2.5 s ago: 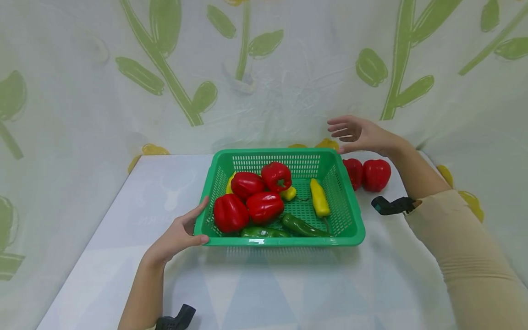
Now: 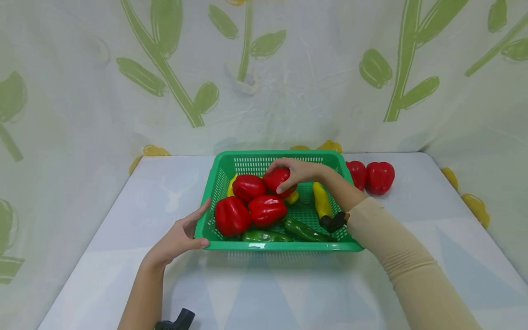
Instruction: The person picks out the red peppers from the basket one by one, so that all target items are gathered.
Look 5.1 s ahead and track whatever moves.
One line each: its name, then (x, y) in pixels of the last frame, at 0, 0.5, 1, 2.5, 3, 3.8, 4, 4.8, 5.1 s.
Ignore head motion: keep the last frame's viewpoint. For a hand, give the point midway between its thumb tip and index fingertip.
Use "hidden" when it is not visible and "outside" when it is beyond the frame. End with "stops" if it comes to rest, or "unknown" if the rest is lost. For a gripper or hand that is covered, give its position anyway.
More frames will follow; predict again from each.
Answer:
red bell pepper: (279, 181) (280, 180) (280, 174) (294, 164) (302, 158) (332, 153) (342, 155) (392, 164) (409, 170)
right hand: (271, 182) (277, 178) (278, 172) (298, 154) (306, 150) (336, 143) (348, 144) (399, 153) (414, 159)

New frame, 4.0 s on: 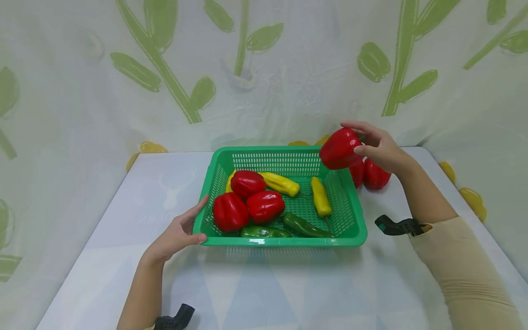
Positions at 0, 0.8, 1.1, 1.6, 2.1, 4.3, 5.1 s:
red bell pepper: (341, 149) (390, 158) (406, 164) (419, 179) (420, 184) hidden (401, 175)
right hand: (346, 139) (397, 147) (412, 153) (425, 164) (421, 171) unknown

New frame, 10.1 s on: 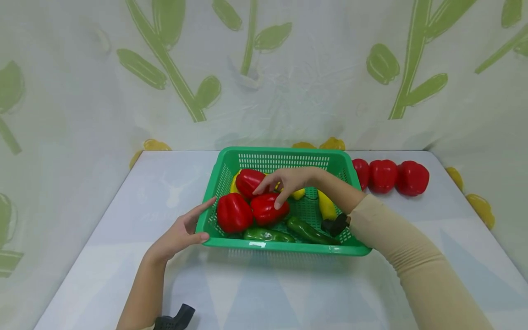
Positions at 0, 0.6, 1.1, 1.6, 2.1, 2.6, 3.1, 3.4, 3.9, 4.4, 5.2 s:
red bell pepper: (269, 209) (272, 214) (273, 215) (274, 214) (275, 206) (282, 194) (293, 184) (303, 177) (321, 171) (341, 169) (376, 176)
right hand: (263, 201) (264, 208) (267, 211) (267, 210) (271, 202) (279, 189) (292, 178) (303, 171) (323, 164) (346, 162) (384, 170)

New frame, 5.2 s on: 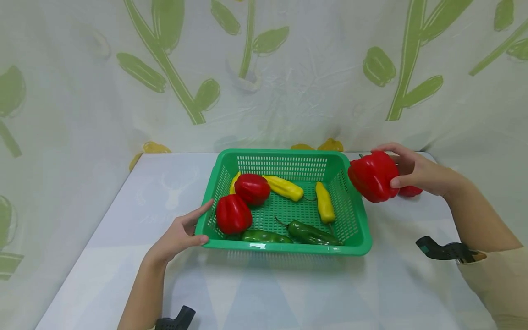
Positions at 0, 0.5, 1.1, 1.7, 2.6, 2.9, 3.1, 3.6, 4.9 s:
red bell pepper: (374, 177) (400, 183) (418, 198) (418, 215) stops
right hand: (381, 171) (408, 179) (424, 194) (427, 208) (428, 206) (432, 204) (435, 202) (438, 193) (401, 163)

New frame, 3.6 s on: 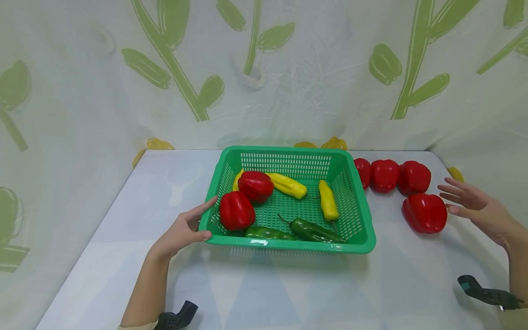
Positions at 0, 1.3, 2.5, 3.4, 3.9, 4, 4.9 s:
right hand: (443, 193) (406, 162) (339, 138) (281, 138) (251, 150) (248, 152) (250, 182)

